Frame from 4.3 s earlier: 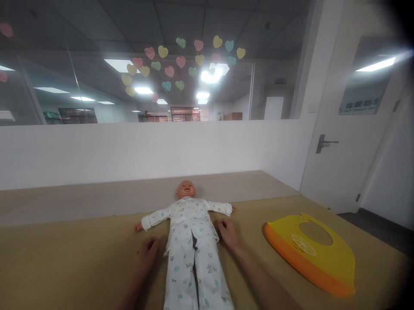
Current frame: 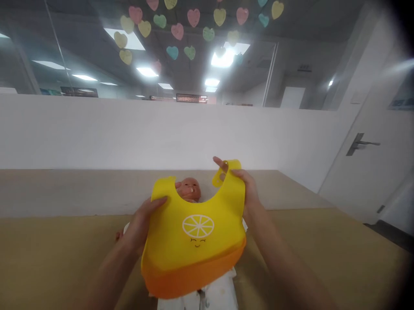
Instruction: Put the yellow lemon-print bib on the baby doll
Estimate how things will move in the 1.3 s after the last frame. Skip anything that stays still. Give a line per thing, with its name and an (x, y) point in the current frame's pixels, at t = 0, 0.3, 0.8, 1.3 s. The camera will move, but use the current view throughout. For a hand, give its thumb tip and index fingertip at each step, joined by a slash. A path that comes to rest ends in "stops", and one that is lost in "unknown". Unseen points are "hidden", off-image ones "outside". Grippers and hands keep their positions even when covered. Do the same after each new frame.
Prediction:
yellow lemon-print bib: (196, 237) (190, 223) (191, 220) (192, 219)
left hand: (166, 197)/(177, 191) (172, 190)/(176, 186) unknown
right hand: (231, 173)/(218, 162) (217, 177)/(211, 165) (207, 188)/(207, 185) (202, 192)/(203, 194)

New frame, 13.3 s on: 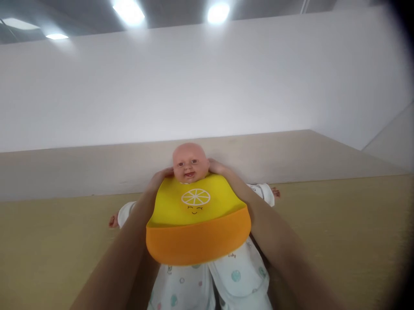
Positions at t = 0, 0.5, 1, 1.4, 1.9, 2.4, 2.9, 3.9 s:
baby doll in white pajamas: hidden (201, 247) (203, 238) (203, 238) (203, 236) (204, 230) stops

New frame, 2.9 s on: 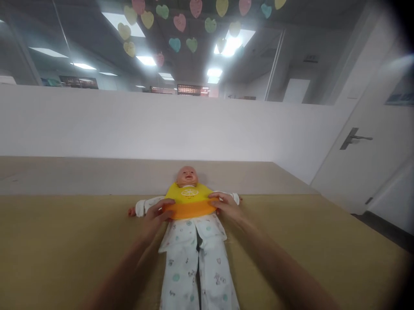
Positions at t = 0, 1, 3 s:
yellow lemon-print bib: (190, 201) (190, 199) (194, 230)
left hand: (174, 208)/(175, 204) (162, 247)/(163, 234) (176, 194)/(181, 190)
right hand: (211, 203)/(209, 199) (224, 233)/(217, 221) (209, 191)/(204, 188)

